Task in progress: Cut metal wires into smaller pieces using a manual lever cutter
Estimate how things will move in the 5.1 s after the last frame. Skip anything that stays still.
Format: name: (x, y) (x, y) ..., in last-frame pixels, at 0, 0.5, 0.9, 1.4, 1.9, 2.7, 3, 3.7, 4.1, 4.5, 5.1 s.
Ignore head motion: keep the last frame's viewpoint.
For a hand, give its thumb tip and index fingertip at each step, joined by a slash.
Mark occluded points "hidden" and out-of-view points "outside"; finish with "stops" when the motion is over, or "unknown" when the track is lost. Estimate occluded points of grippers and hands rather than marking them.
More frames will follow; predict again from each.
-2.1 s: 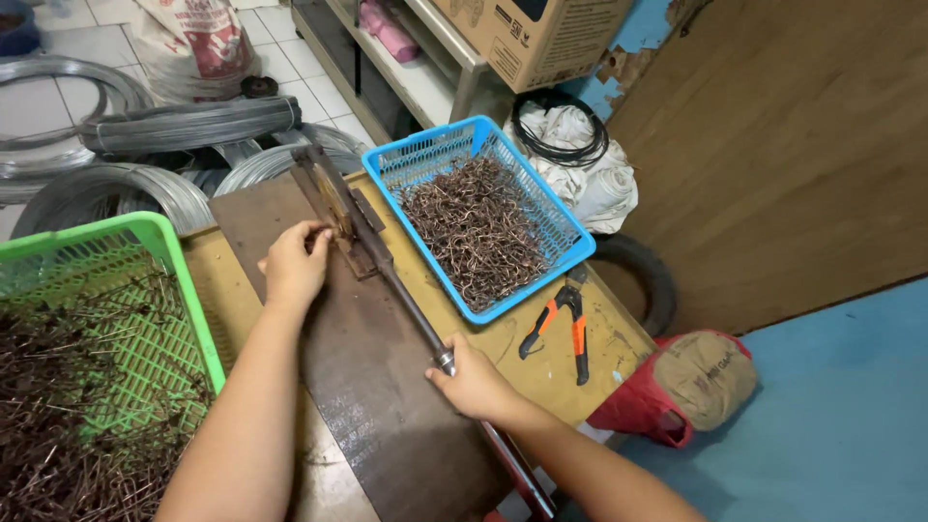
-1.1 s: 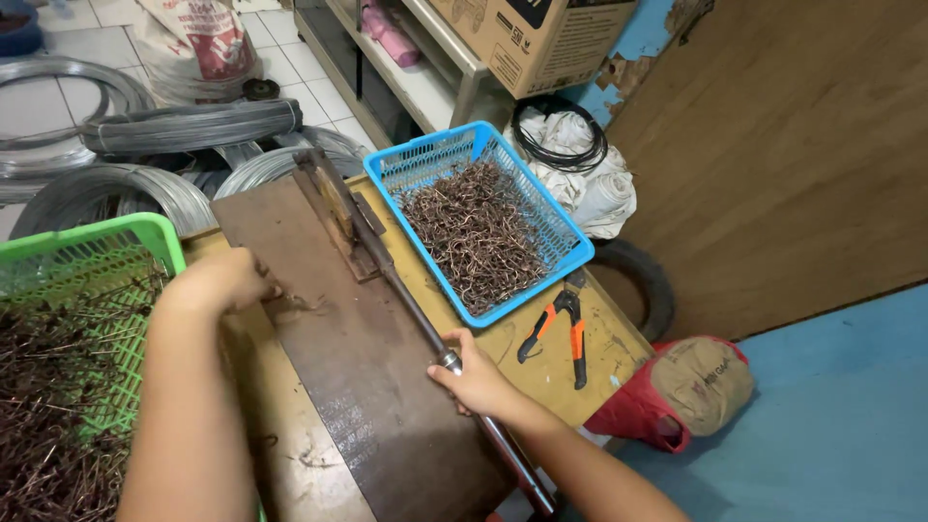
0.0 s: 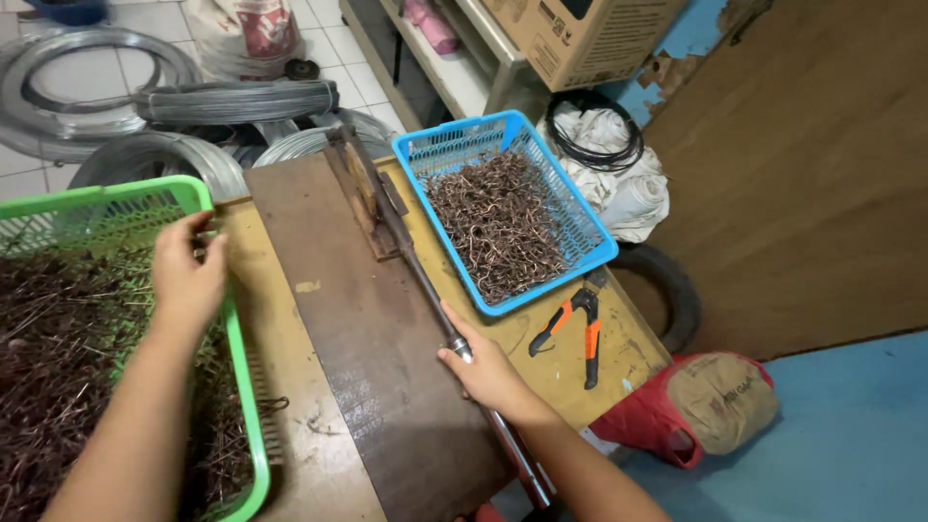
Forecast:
metal cutter lever handle: (439, 312) (437, 314) (438, 314) (438, 309) (437, 307) (437, 307) (435, 298) (437, 298) (436, 298) (439, 287) (439, 295)
small bunch of copper-colored wires: hidden hidden hidden (223, 364) (176, 343) (288, 244) (337, 210) (355, 213) stops
left hand: (221, 237)/(208, 212) (219, 345)/(189, 330) (212, 367)/(213, 361) (218, 379)/(212, 379) (167, 349)/(177, 351) (283, 222)/(278, 210) (324, 201)/(308, 197) (346, 213)/(336, 213) (338, 216)/(328, 214) (358, 208)/(348, 211) (345, 206)/(346, 213)

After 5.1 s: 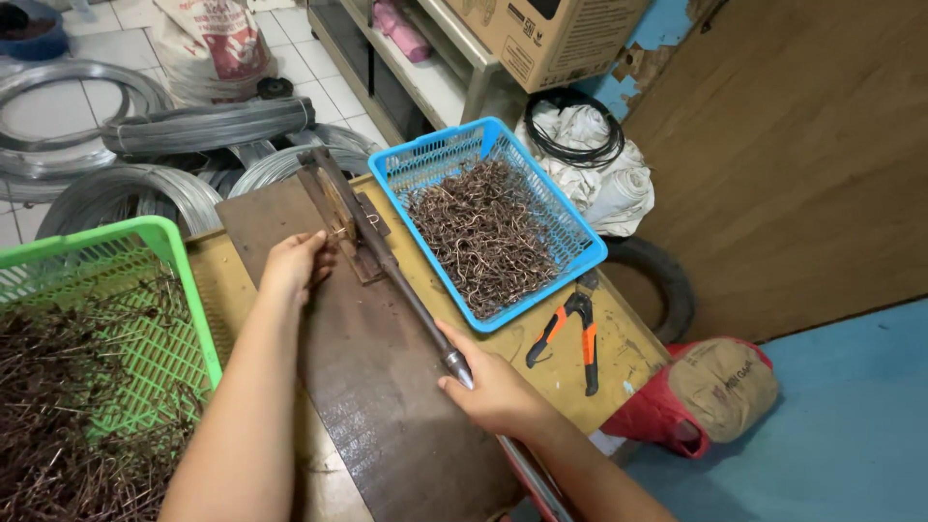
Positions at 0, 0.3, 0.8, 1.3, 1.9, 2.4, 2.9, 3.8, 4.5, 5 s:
small bunch of copper-colored wires: (338, 232) (345, 230) (355, 226) (355, 225) (345, 234) stops
left hand: (325, 232)/(326, 239) (335, 233)/(334, 234) (343, 233)/(336, 230) (346, 231)/(339, 229) (492, 293)/(479, 235) (494, 288)/(482, 238) (491, 293)/(484, 244) (487, 294)/(482, 242) (344, 246)/(307, 227) (336, 235)/(341, 229)
right hand: (444, 379)/(437, 320) (443, 381)/(437, 320) (442, 382)/(437, 320) (443, 380)/(437, 319) (440, 379)/(442, 337) (427, 374)/(449, 375) (431, 373)/(446, 377) (431, 371)/(445, 375) (427, 371)/(451, 376) (430, 373)/(443, 358)

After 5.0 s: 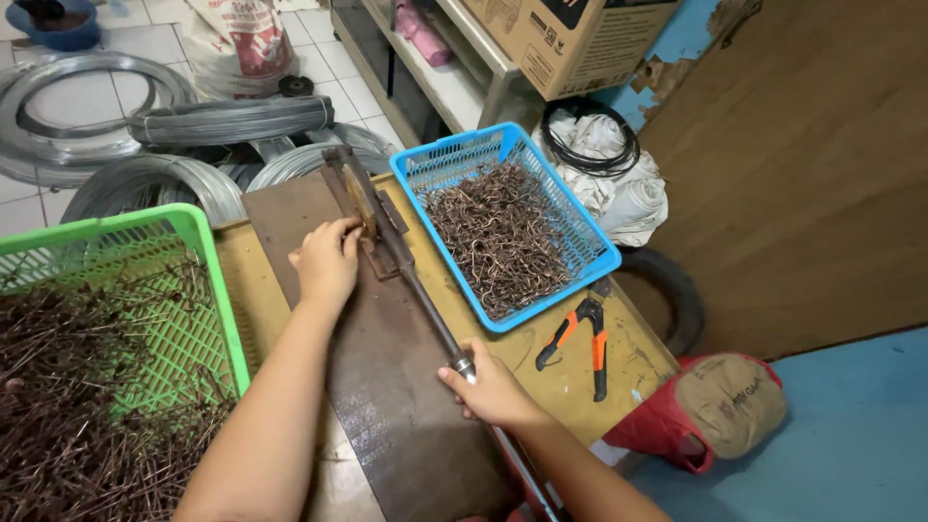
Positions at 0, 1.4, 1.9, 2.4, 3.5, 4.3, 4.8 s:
small bunch of copper-colored wires: (362, 229) (330, 282) (354, 230) (283, 250) hidden hidden hidden
small bunch of copper-colored wires: hidden hidden hidden hidden hidden (225, 369) (186, 335)
left hand: (356, 231)/(360, 225) (306, 278)/(301, 277) (353, 204)/(365, 192) (285, 221)/(280, 224) (233, 366)/(223, 364) (237, 382)/(235, 377) (167, 315)/(171, 322)
right hand: (442, 371)/(455, 357) (457, 372)/(466, 320) (457, 372)/(463, 327) (456, 376)/(457, 323) (451, 373)/(448, 318) stops

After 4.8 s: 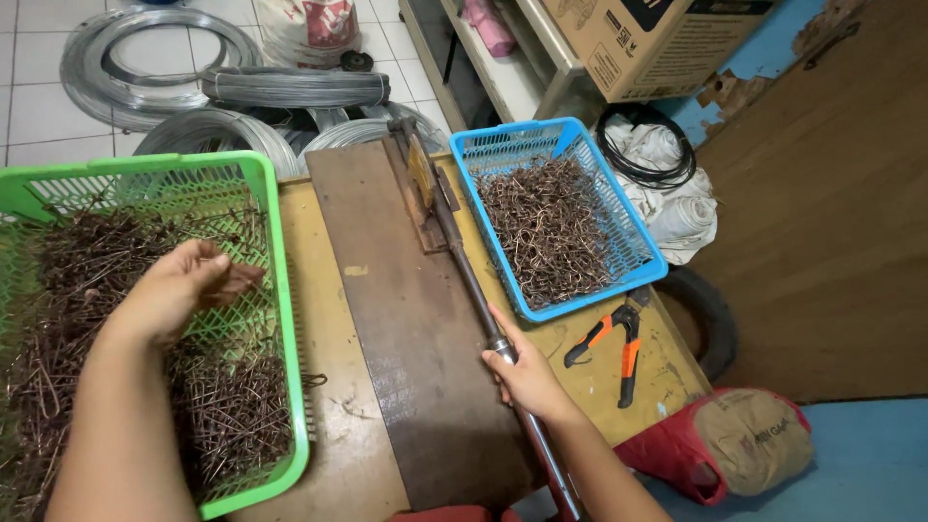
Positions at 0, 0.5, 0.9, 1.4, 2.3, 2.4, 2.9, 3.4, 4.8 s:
metal cutter lever handle: (483, 310) (481, 309) (481, 309) (480, 305) (490, 289) (485, 291) (483, 297) (481, 299) (476, 301)
small bunch of copper-colored wires: (239, 278) (251, 251) (337, 272) (376, 254) (414, 209) (415, 208) (404, 209) (411, 210) (416, 203)
left hand: (226, 257)/(228, 265) (251, 271)/(246, 221) (328, 270)/(337, 266) (377, 264)/(374, 253) (409, 207)/(405, 210) (412, 204)/(412, 204) (396, 197)/(395, 193) (406, 212)/(398, 224) (408, 207)/(407, 206)

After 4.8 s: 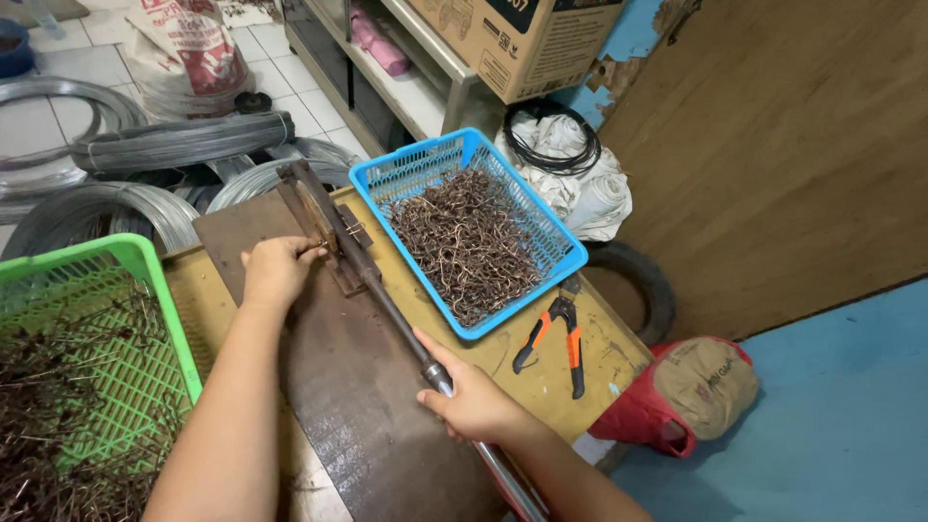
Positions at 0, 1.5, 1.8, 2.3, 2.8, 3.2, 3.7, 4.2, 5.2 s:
metal cutter lever handle: (409, 335) (419, 349) (422, 353) (422, 350) (420, 349) (414, 341) stops
left hand: (323, 250)/(322, 248) (472, 313)/(470, 266) (473, 314)/(470, 263) (474, 313)/(470, 262) (447, 296)/(441, 268) (305, 253)/(294, 224) (313, 249)/(316, 243) (317, 250)/(319, 246) (315, 252)/(316, 250)
right hand: (421, 394)/(415, 328) (431, 388)/(432, 378) (431, 392)/(431, 380) (432, 389)/(430, 378) (426, 391)/(432, 382) (425, 393)/(439, 388) (423, 395)/(442, 388) (422, 394)/(423, 337) (427, 395)/(434, 331)

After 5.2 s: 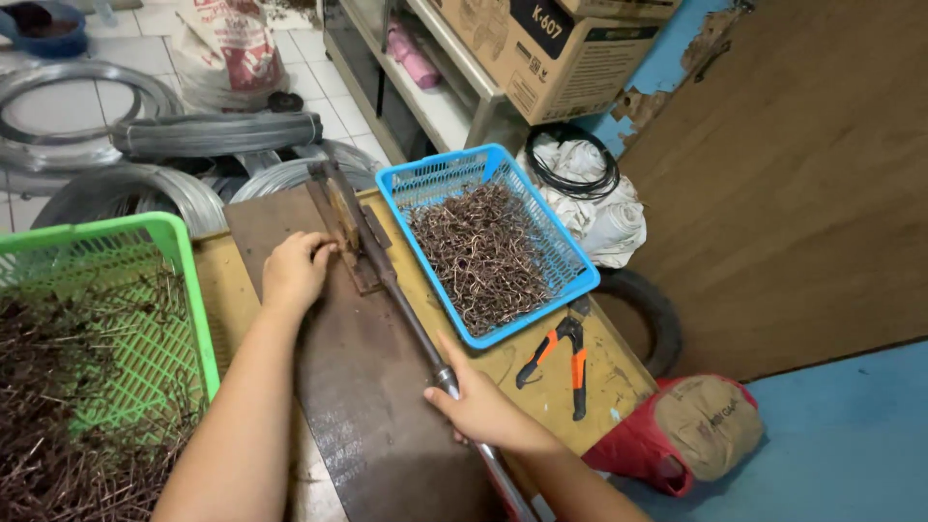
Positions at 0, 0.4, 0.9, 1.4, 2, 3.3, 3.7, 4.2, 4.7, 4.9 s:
metal cutter lever handle: (423, 341) (428, 314) (428, 325) (425, 337) stops
small bunch of copper-colored wires: (336, 246) (335, 250) (346, 296) (329, 267) (272, 265) hidden hidden hidden hidden hidden
small bunch of copper-colored wires: hidden hidden hidden hidden hidden hidden (190, 350) (123, 312) (279, 294) (318, 281)
left hand: (333, 245)/(334, 244) (328, 251)/(336, 251) (346, 300)/(341, 303) (317, 231)/(372, 231) (266, 242)/(273, 239) (206, 372)/(168, 371) (190, 385)/(194, 360) (124, 316)/(119, 315) (281, 285)/(285, 278) (320, 274)/(326, 260)
right hand: (428, 393)/(441, 332) (439, 366)/(444, 301) (435, 376)/(447, 313) (433, 385)/(437, 338) (423, 389)/(425, 334) stops

